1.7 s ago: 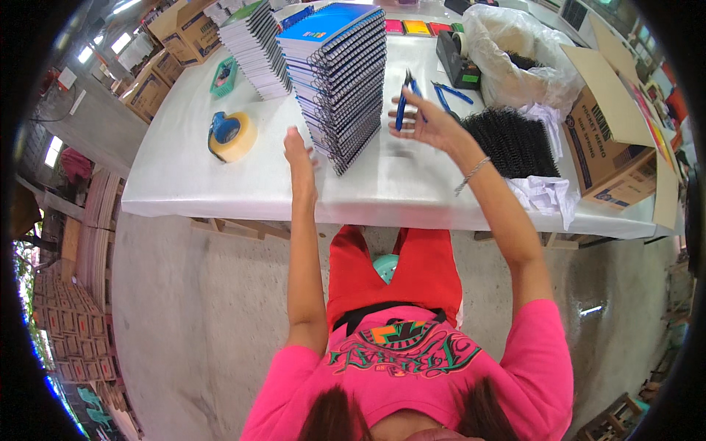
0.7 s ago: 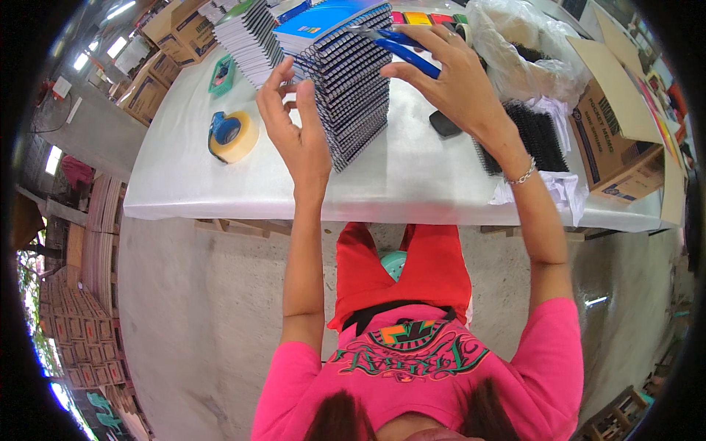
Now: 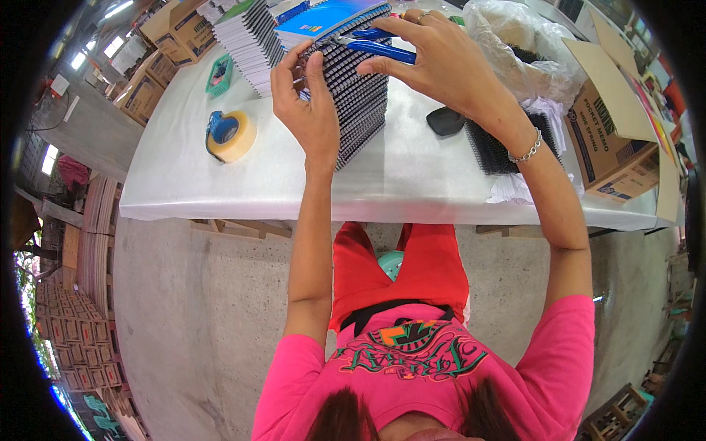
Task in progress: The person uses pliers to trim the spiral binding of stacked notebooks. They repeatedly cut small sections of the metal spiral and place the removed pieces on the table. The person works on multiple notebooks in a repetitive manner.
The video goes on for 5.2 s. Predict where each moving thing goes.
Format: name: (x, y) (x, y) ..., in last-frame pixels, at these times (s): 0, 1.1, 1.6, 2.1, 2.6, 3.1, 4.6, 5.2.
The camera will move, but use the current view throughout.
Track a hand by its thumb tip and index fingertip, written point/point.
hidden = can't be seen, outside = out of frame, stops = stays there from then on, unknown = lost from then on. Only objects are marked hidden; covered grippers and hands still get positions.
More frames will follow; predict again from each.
blue-handled cutting pliers: (373, 44) (366, 44) (362, 51) (375, 54) (372, 60) (371, 65) (367, 77) (379, 76)
bunch of black spiral offcuts: hidden hidden hidden hidden (308, 82) (308, 81) (310, 94) (312, 98)
left hand: (318, 56)/(308, 45) (311, 54)/(307, 48) (303, 58)/(296, 43) (297, 62)/(299, 47) (322, 68)/(313, 59) (318, 69)/(313, 62) (323, 80)/(313, 75) (302, 85)/(294, 74)
right hand: (366, 72)/(388, 29) (358, 72)/(376, 32) (358, 82)/(376, 33) (365, 85)/(387, 44) (364, 93)/(384, 43) (360, 90)/(386, 60) (362, 108)/(379, 59) (367, 109)/(388, 66)

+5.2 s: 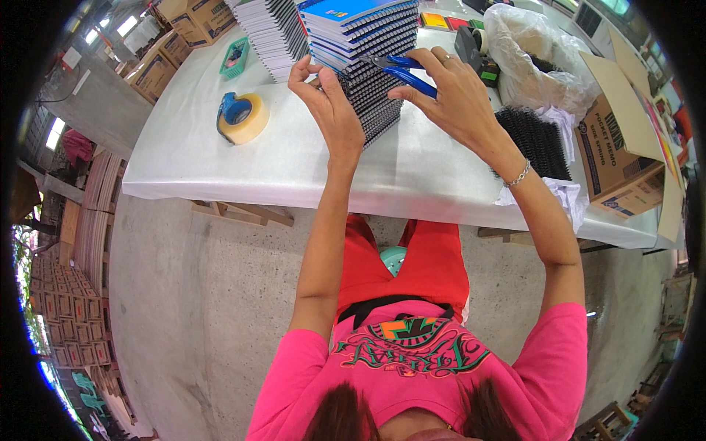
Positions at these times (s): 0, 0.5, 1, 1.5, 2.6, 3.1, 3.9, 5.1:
blue-handled cutting pliers: (402, 69) (388, 74) (388, 77) (394, 78) (389, 80) (400, 86) (397, 87) (397, 93)
bunch of black spiral offcuts: (332, 85) (333, 88) (333, 88) (334, 90) (332, 94) (323, 95) (330, 102) (322, 103)
left hand: (325, 69)/(317, 59) (347, 75)/(336, 69) (347, 76)/(337, 70) (350, 77)/(339, 70) (346, 84)/(335, 77) (332, 83)/(322, 74) (348, 89)/(336, 83) (333, 89)/(322, 80)
right hand: (388, 100)/(410, 61) (382, 104)/(398, 58) (381, 105)/(402, 66) (381, 105)/(407, 77) (380, 107)/(404, 69) (386, 110)/(413, 85) (387, 113)/(409, 72) (384, 118)/(410, 84)

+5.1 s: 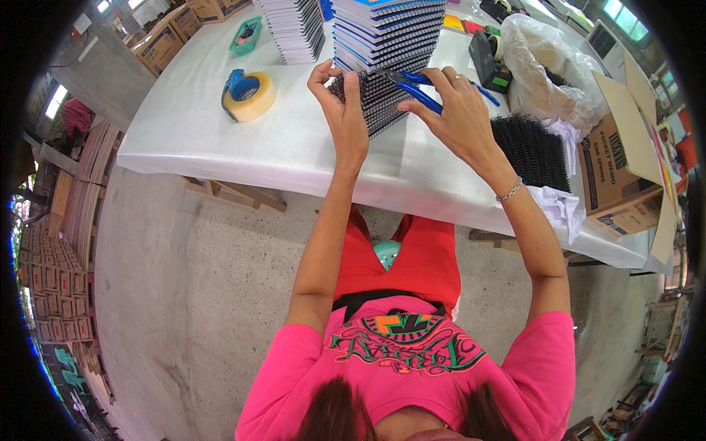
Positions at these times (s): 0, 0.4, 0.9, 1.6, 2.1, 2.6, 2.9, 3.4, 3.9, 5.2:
blue-handled cutting pliers: (413, 86) (406, 86) (408, 92) (404, 92) (407, 97) (398, 94) (401, 100) (401, 103) (402, 105) (401, 112)
bunch of black spiral offcuts: (336, 87) (345, 91) (343, 91) (347, 97) (339, 97) (347, 101) (347, 100) (344, 100) (343, 103) (346, 112)
left hand: (350, 73)/(339, 64) (363, 79)/(353, 73) (357, 80)/(351, 74) (364, 85)/(357, 78) (352, 88)/(338, 78) (359, 91)/(353, 83) (359, 90)/(354, 84) (359, 92)/(344, 82) (357, 94)/(349, 87) (360, 105)/(347, 94)
right hand: (398, 109)/(426, 79) (392, 109)/(419, 76) (392, 111)/(422, 100) (392, 111)/(418, 89) (393, 116)/(420, 88) (388, 118)/(412, 84) (387, 118)/(413, 100) (387, 124)/(413, 94) (388, 122)/(412, 108) (387, 131)/(411, 103)

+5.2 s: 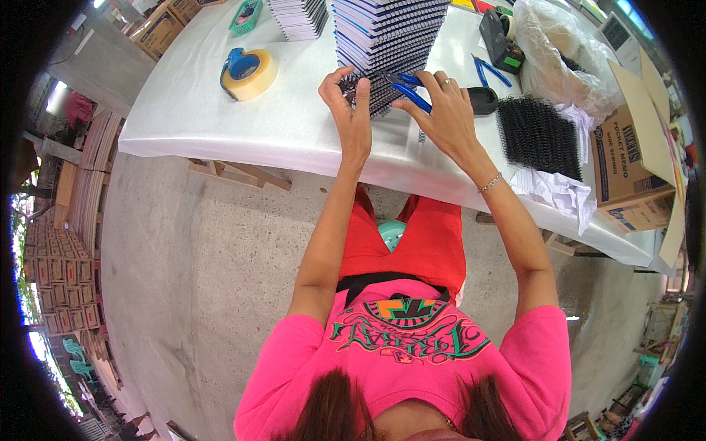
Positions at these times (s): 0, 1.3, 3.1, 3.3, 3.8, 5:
blue-handled cutting pliers: (408, 88) (409, 94) (403, 101) (434, 104) (444, 122) (444, 122)
bunch of black spiral offcuts: (349, 87) (344, 90) (350, 99) (340, 100) (343, 110) (398, 165)
left hand: (363, 80)/(350, 69) (356, 80)/(345, 71) (363, 88)/(360, 85) (342, 87)/(347, 84) (321, 94)/(328, 92) (382, 144)/(399, 148)
right hand: (393, 108)/(418, 79) (393, 111)/(417, 84) (392, 112)/(413, 103) (421, 114)/(444, 104) (493, 160)/(506, 147) (476, 173)/(465, 160)

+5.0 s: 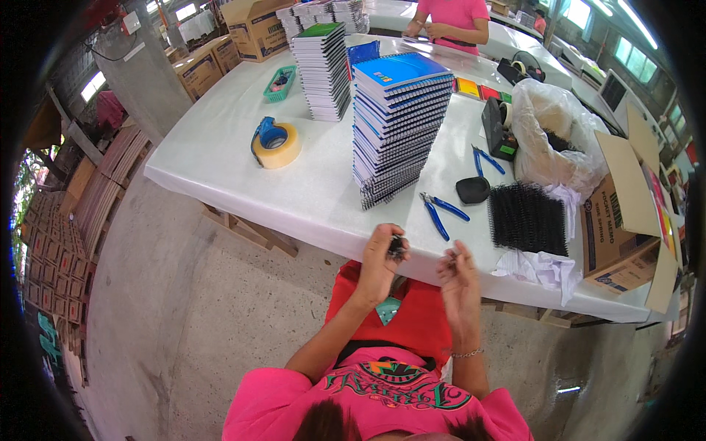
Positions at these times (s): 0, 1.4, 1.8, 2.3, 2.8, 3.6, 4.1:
bunch of black spiral offcuts: (395, 247) (441, 292) (522, 258) (602, 129) (586, 129) hidden hidden
left hand: (383, 228)/(397, 232) (436, 293)/(444, 290) (440, 302)/(444, 300) (392, 284)/(397, 282) (361, 264)/(365, 262) (325, 212)/(331, 209) (324, 172)/(328, 170)
right hand: (464, 256)/(455, 244) (454, 267)/(442, 265) (540, 234)/(527, 237) (611, 113)/(603, 108) (595, 110)/(584, 110) (437, 222)/(436, 203) (431, 233)/(430, 219)

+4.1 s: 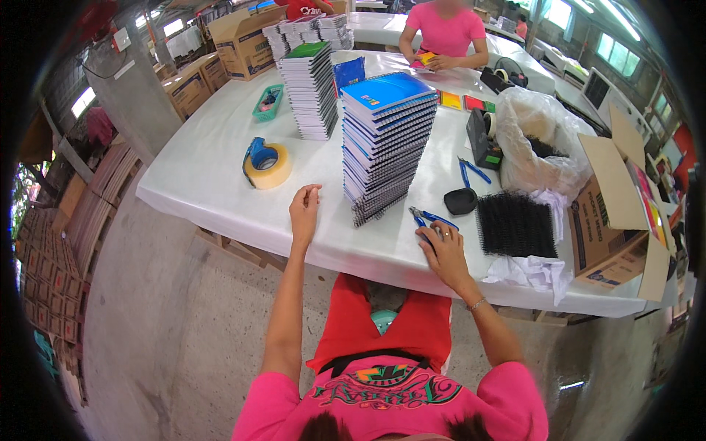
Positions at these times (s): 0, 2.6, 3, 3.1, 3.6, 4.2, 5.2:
blue-handled cutting pliers: (427, 220) (430, 221) (449, 203) (445, 200) (448, 218) (444, 223) (444, 223)
right hand: (423, 245)/(421, 231) (429, 233)/(446, 213) (469, 202)/(440, 208) (455, 204)/(440, 205) (418, 225)/(428, 205) (373, 219)/(389, 203) (402, 219)/(396, 208)

